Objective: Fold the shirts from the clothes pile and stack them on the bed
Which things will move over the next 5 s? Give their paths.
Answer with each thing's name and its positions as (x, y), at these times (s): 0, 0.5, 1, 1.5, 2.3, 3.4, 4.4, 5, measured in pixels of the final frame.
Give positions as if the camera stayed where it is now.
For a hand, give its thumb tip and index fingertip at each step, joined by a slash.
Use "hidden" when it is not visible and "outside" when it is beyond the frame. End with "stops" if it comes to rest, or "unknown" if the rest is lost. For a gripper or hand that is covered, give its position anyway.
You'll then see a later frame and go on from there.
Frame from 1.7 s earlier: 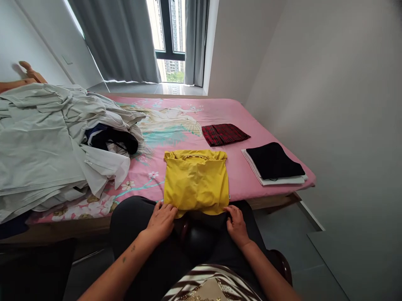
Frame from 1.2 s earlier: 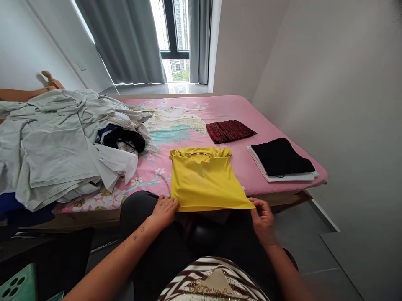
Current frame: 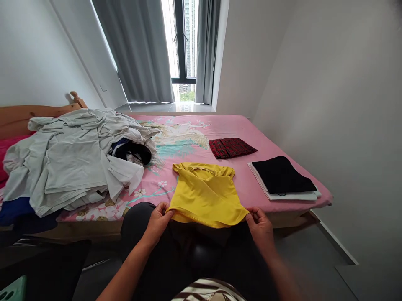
yellow T-shirt: (206, 194) (214, 178) (217, 140) (194, 171) (193, 177) (194, 180) stops
left hand: (174, 208)/(167, 211) (127, 136)/(136, 128) (150, 96)/(152, 94) (150, 163)/(147, 160) (203, 203)/(201, 199) (186, 219)/(183, 218) (185, 222)/(181, 224) (188, 220)/(188, 223)
right hand: (249, 210)/(249, 208) (333, 130)/(317, 125) (321, 88)/(306, 88) (228, 200)/(223, 199) (220, 205)/(218, 205) (228, 181)/(230, 182) (238, 176)/(238, 181) (225, 180)/(221, 181)

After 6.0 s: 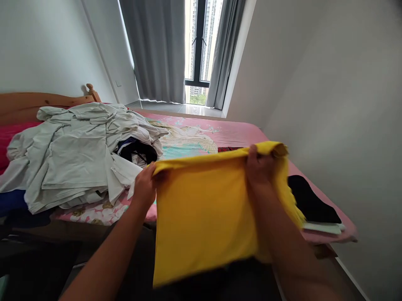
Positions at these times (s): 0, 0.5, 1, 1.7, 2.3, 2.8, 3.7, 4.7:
yellow T-shirt: (214, 213) (208, 186) (208, 186) (207, 195) (207, 196) (203, 197) (198, 195) (194, 191)
left hand: (165, 170)/(164, 169) (164, 203)/(160, 201) (163, 201)/(162, 200) (163, 221)/(162, 209) (163, 221)/(162, 209) (164, 226)/(162, 212) (155, 231)/(162, 214) (177, 203)/(174, 193)
right hand: (251, 151)/(252, 148) (254, 213)/(255, 214) (249, 213)/(249, 217) (261, 208)/(260, 214) (251, 194)/(251, 194) (220, 187)/(218, 188) (174, 160)/(175, 161) (225, 192)/(227, 184)

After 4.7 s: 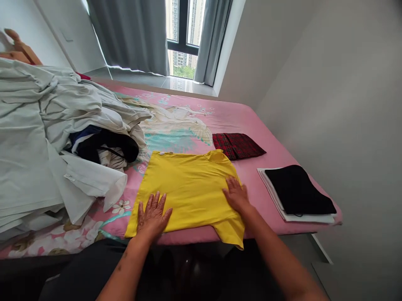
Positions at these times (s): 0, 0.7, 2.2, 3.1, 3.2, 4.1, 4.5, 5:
yellow T-shirt: (187, 191) (187, 191) (190, 178) (192, 177) (190, 177) (190, 176) (193, 179) (193, 181)
left hand: (169, 208)/(164, 195) (175, 210)/(166, 194) (143, 188)/(140, 190) unknown
right hand: (224, 188)/(225, 179) (260, 234)/(257, 216) (240, 178)/(239, 183) (250, 198)/(248, 194) (252, 195)/(250, 192) (242, 193)/(245, 196) (240, 199)/(243, 198) (246, 199)/(245, 202)

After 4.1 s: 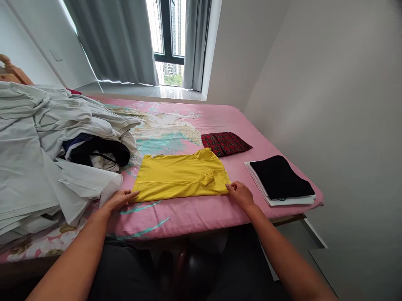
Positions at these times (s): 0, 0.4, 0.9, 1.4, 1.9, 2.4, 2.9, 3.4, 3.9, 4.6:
yellow T-shirt: (181, 176) (184, 178) (184, 179) (191, 193) (189, 191) (189, 191) (188, 191) (196, 202) (217, 254) (192, 175)
left hand: (141, 194)/(136, 197) (140, 194)/(133, 200) (138, 200)/(130, 205) (138, 216)/(138, 208) (142, 211)/(144, 209) (142, 213)/(142, 213) (132, 226)/(134, 221) outside/(6, 196) unknown
right hand: (228, 185)/(232, 188) (227, 191)/(231, 191) (232, 190)/(232, 193) (235, 196)/(234, 196) (216, 197)/(218, 195) (218, 201)/(211, 194) (235, 202)/(232, 199) (308, 169)/(296, 160) (344, 136)/(322, 139) (235, 191)/(236, 187)

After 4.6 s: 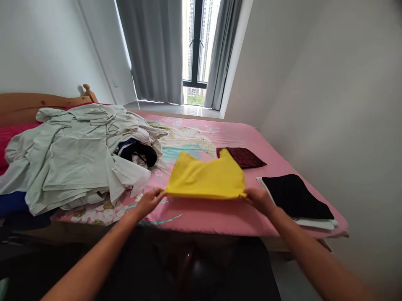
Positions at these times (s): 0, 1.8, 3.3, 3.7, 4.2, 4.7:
yellow T-shirt: (206, 178) (196, 196) (204, 190) stops
left hand: (167, 192)/(165, 198) (153, 223)/(151, 223) (231, 226)/(229, 229) (237, 218)/(240, 206) (210, 202)/(210, 190) (191, 183)/(192, 179)
right hand: (243, 196)/(245, 194) (168, 168)/(169, 164) (249, 221)/(248, 224) (251, 221)/(251, 225) (220, 179)/(217, 176) (213, 174)/(212, 170)

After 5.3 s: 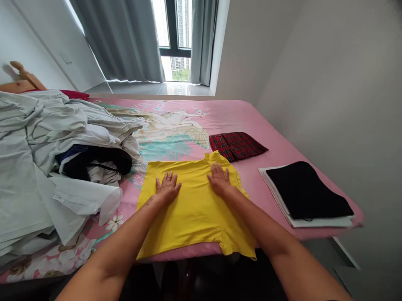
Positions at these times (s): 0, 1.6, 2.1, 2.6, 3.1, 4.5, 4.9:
yellow T-shirt: (193, 207) (190, 212) (188, 194) (189, 192) (192, 192) (191, 190) (193, 188)
left hand: (185, 185)/(181, 175) (124, 257)/(140, 246) (142, 209)/(139, 216) (143, 212)/(138, 218) (143, 214)/(140, 216) (225, 189)/(221, 181) (222, 183)/(218, 182)
right hand: (207, 177)/(209, 168) (256, 244)/(243, 235) (240, 190)/(245, 200) (244, 196)/(246, 201) (245, 202)/(245, 202) (253, 202)/(252, 197) (254, 202)/(253, 197)

